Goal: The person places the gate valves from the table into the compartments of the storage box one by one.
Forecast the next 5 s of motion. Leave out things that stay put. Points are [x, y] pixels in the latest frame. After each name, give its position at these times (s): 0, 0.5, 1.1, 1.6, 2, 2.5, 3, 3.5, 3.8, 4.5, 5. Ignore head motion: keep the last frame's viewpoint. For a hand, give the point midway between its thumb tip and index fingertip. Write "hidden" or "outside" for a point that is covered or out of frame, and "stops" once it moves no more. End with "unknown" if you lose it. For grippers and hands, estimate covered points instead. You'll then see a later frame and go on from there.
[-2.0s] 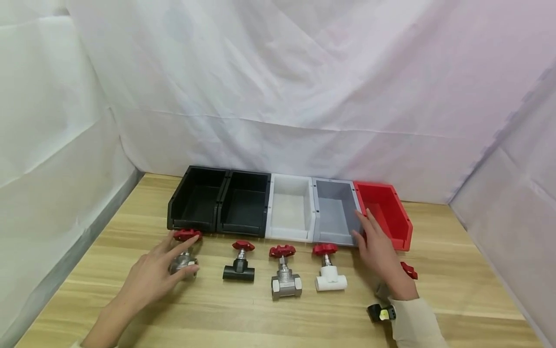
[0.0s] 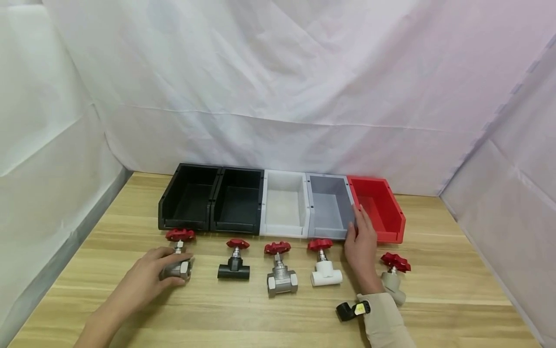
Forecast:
silver metal gate valve with red handwheel: [178, 256] [178, 256] [178, 256] [178, 256] [178, 256] [178, 256] [181, 256] [182, 255] [183, 253] [183, 248] [184, 232]
left hand: [187, 271] [187, 270] [188, 271] [188, 271] [187, 270] [187, 268] [187, 271] [188, 270] [189, 269] [187, 263] [190, 250]

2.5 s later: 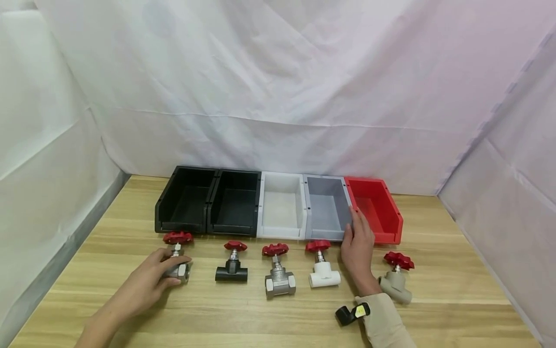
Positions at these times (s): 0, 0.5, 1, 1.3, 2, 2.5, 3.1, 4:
silver metal gate valve with red handwheel: [175, 259] [178, 259] [179, 258] [180, 256] [180, 251] [181, 235] [180, 216] [186, 202]
left hand: [184, 271] [185, 274] [185, 273] [186, 272] [185, 266] [187, 253] [186, 231] [191, 214]

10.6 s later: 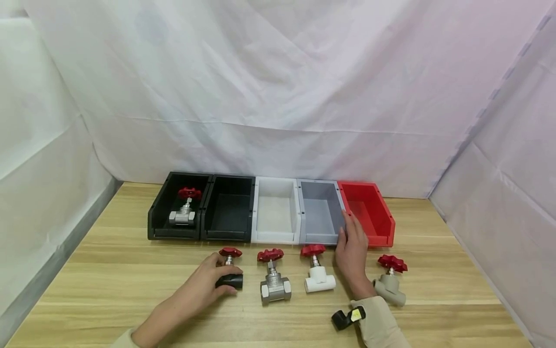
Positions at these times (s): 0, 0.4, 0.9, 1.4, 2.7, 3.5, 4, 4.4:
black gate valve with red handwheel: [228, 270] [228, 269] [228, 269] [227, 269] [226, 233] [229, 216] [230, 212] [231, 210]
left hand: [239, 285] [239, 284] [240, 286] [238, 284] [237, 247] [240, 228] [240, 223] [242, 221]

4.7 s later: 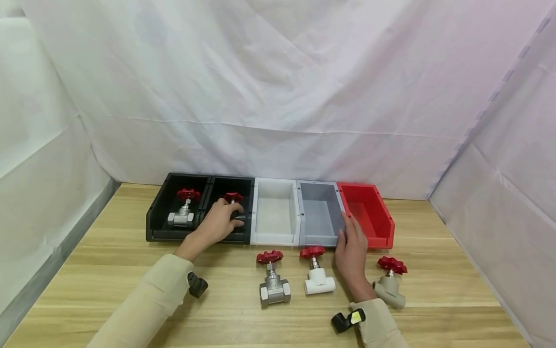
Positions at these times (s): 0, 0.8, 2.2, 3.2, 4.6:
left hand: [243, 219] [242, 221] [240, 221] [245, 224] [275, 276]

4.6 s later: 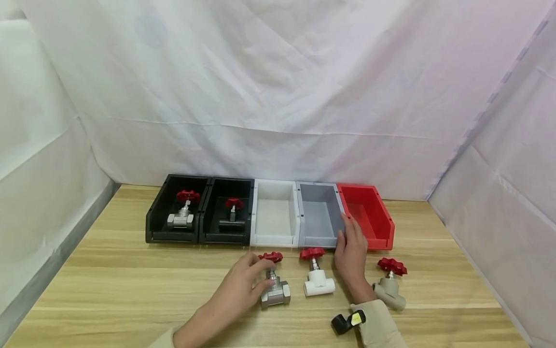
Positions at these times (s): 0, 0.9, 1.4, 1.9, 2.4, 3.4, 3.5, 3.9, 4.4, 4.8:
left hand: [275, 278] [282, 291] [284, 297] stops

